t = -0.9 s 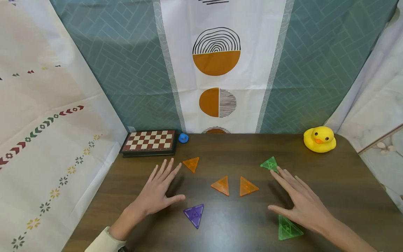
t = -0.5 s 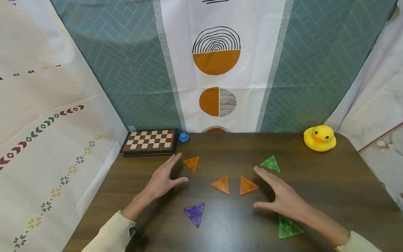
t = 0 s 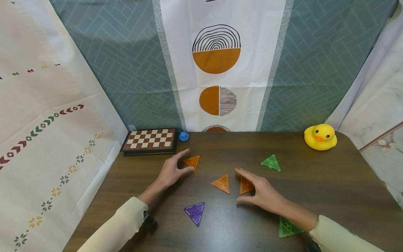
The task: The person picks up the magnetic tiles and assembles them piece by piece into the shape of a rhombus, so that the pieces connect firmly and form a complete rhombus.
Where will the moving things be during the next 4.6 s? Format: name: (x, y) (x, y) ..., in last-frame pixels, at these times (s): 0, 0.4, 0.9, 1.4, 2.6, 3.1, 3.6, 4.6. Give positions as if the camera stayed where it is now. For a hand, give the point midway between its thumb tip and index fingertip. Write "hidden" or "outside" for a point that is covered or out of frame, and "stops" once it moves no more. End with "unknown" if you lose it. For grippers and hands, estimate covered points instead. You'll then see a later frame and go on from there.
orange triangular magnetic tile: (193, 162) (193, 161) (194, 161) (190, 162) (191, 163) (200, 165) (211, 168) (219, 173)
left hand: (189, 159) (192, 163) (192, 163) (192, 162) (188, 159) (197, 160) (210, 164) (218, 170)
right hand: (235, 185) (227, 185) stops

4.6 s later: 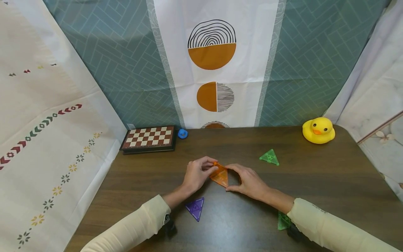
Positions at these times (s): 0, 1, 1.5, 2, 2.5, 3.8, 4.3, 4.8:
purple triangular magnetic tile: (196, 208) (196, 208) (196, 208) (196, 208) (196, 208) (197, 204) (198, 203) (202, 199)
left hand: (216, 166) (218, 168) (210, 170) (201, 189) (198, 210) (198, 202) (198, 198) (198, 197)

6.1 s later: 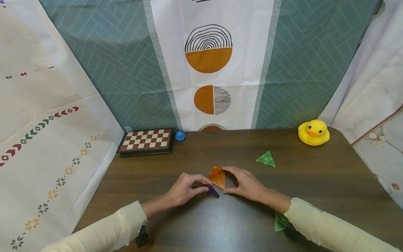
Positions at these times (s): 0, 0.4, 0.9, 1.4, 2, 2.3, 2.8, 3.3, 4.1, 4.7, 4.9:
purple triangular magnetic tile: (212, 191) (216, 189) (217, 187) (217, 186) (218, 186) (218, 185) (217, 184) (216, 184) stops
left hand: (208, 189) (211, 188) (213, 186) (214, 184) (214, 183) (214, 183) (213, 181) (207, 178) (215, 178) stops

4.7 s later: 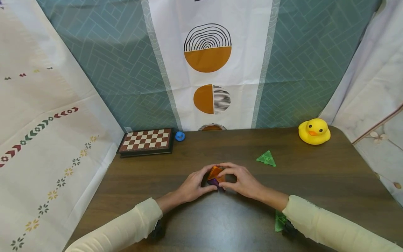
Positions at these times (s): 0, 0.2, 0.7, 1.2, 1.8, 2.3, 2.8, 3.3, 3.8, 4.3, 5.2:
left hand: (215, 178) (215, 178) (215, 179) (215, 178) (216, 179) (216, 179) (216, 179) (215, 177) (218, 172) (234, 189) (245, 202)
right hand: (216, 182) (216, 182) (217, 181) (218, 180) (217, 181) (218, 182) (219, 182) (226, 175) (247, 164) (268, 155) (267, 156)

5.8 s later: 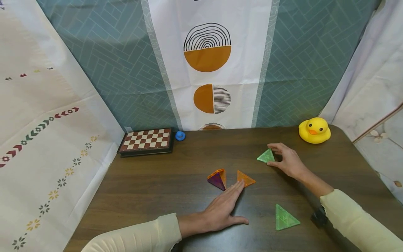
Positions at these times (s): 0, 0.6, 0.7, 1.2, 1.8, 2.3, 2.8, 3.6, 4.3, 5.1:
green triangular magnetic tile: (267, 157) (267, 157) (267, 157) (265, 158) (262, 161) (254, 165) (249, 170) stops
right hand: (266, 155) (266, 156) (266, 155) (266, 154) (263, 160) (255, 165) (250, 171) (248, 173) (246, 173) (254, 180)

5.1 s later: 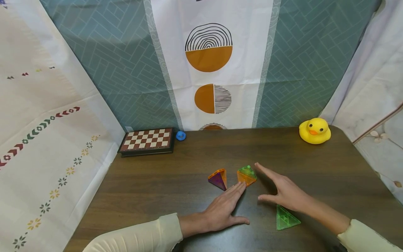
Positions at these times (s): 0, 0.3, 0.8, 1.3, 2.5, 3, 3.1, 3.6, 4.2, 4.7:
green triangular magnetic tile: (285, 219) (285, 219) (285, 219) (285, 219) (284, 216) (282, 213) (282, 213) (282, 212) (280, 206) (279, 200)
right hand: (255, 180) (262, 192) (272, 209) (275, 212) (278, 214) (276, 211) (276, 211) (275, 210) (274, 202) (276, 200)

